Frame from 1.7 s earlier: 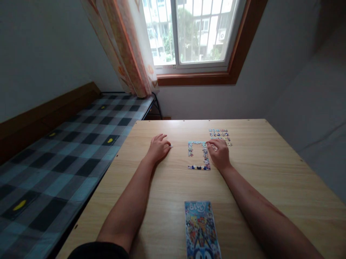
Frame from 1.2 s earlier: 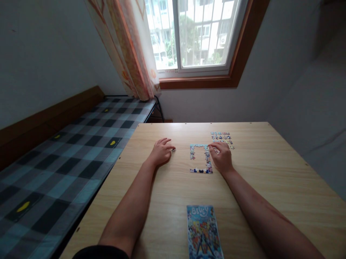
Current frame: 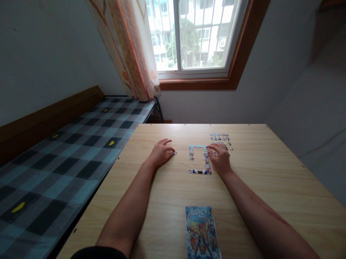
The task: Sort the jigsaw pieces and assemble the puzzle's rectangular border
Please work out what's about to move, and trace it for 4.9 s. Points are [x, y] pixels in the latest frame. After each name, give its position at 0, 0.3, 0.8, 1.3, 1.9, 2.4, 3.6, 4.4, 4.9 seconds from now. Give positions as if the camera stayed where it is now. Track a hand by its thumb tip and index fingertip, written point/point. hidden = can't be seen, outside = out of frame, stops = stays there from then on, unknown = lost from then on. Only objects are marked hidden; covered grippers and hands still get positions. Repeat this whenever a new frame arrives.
Bluey picture sheet: [202, 235] [202, 235] [202, 235] [202, 235] [202, 235] [202, 238] [201, 211] stops
light blue jigsaw piece: [176, 153] [176, 153] [176, 153] [176, 153] [176, 153] [180, 166] [192, 165] stops
left hand: [173, 153]/[174, 152] [175, 153]/[176, 154] [176, 156]/[178, 152] [178, 156]/[180, 155] [181, 155]/[181, 153] [180, 155]/[180, 154] [192, 155]/[191, 153] stops
right hand: [208, 148]/[206, 149] [205, 150]/[204, 151] [204, 150]/[202, 152] [204, 151]/[202, 152] [197, 168]/[200, 171] [203, 211]/[202, 201] [193, 159]/[192, 158] [193, 161]/[192, 162] [192, 161]/[191, 163]

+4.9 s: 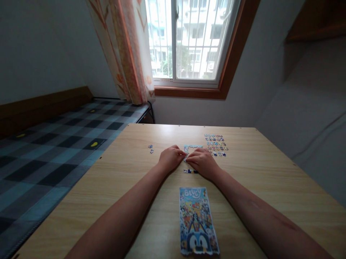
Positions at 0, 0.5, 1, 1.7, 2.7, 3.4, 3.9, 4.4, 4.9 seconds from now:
left hand: [185, 155]/[186, 156] [184, 155]/[185, 156] [184, 156]/[186, 156] [183, 154]/[183, 154] [181, 158]/[178, 158] [166, 146]/[164, 146] [152, 152]/[153, 149] [155, 156]/[153, 152] [155, 158]/[153, 154]
right hand: [187, 161]/[186, 163] [187, 162]/[186, 164] [187, 162]/[186, 164] [193, 156]/[191, 158] [191, 159]/[190, 161] [191, 159]/[190, 162] [193, 156]/[189, 158] stops

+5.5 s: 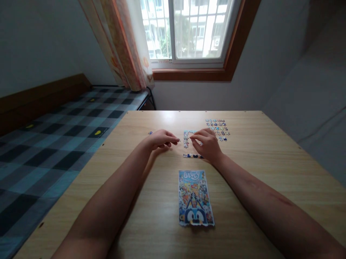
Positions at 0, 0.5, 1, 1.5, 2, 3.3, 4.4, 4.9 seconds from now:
blue multicolored jigsaw piece: [178, 141] [183, 143] [182, 143] [186, 148] stops
left hand: [179, 141]/[177, 144] [183, 141]/[182, 147] [181, 140]/[181, 146] [182, 141]/[185, 140] [185, 146]/[186, 145] [184, 146]/[185, 144] [143, 123]/[144, 123] [148, 131]/[147, 132]
right hand: [192, 139]/[189, 140] [187, 143]/[186, 144] [187, 143]/[186, 145] [190, 146]/[190, 148] [189, 148]/[189, 150] [189, 147]/[188, 148] [198, 136]/[196, 138] [198, 136]/[197, 138]

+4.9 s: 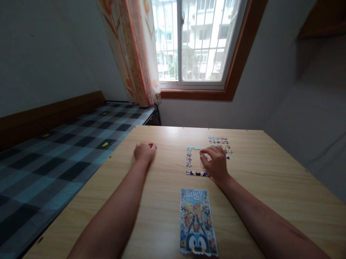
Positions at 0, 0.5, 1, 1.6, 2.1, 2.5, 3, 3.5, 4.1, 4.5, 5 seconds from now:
purple-blue jigsaw piece: [156, 147] [167, 147] [180, 147] [193, 156] [192, 157] [193, 161] [190, 169] stops
left hand: [154, 145]/[153, 146] [155, 148]/[154, 149] [180, 146]/[180, 146] [194, 155]/[190, 155] [194, 157]/[193, 155] [184, 152]/[186, 147] [190, 161]/[190, 153] [191, 162]/[190, 153] [191, 162]/[190, 154] [191, 162]/[190, 154] [191, 165]/[190, 154]
right hand: [202, 153]/[201, 155] [201, 153]/[200, 155] [195, 157]/[193, 159] [193, 158]/[193, 158] [193, 159]/[192, 159] [193, 161]/[192, 162] [192, 169]/[191, 171] [192, 170]/[190, 174] [192, 170]/[190, 173] [191, 173]/[190, 174] [192, 174]/[191, 178]

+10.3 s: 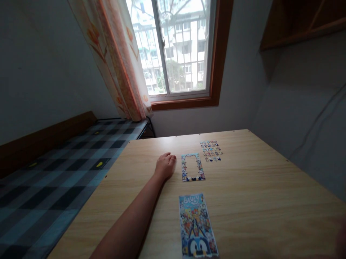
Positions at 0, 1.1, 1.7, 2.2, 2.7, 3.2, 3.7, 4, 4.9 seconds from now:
left hand: [173, 158]/[175, 159] [186, 165]/[184, 155] [188, 166]/[185, 156] [187, 164]/[183, 156] [185, 164]/[183, 158] [180, 159]/[178, 154] [181, 161]/[180, 155] [182, 162]/[181, 155] [185, 165]/[182, 155]

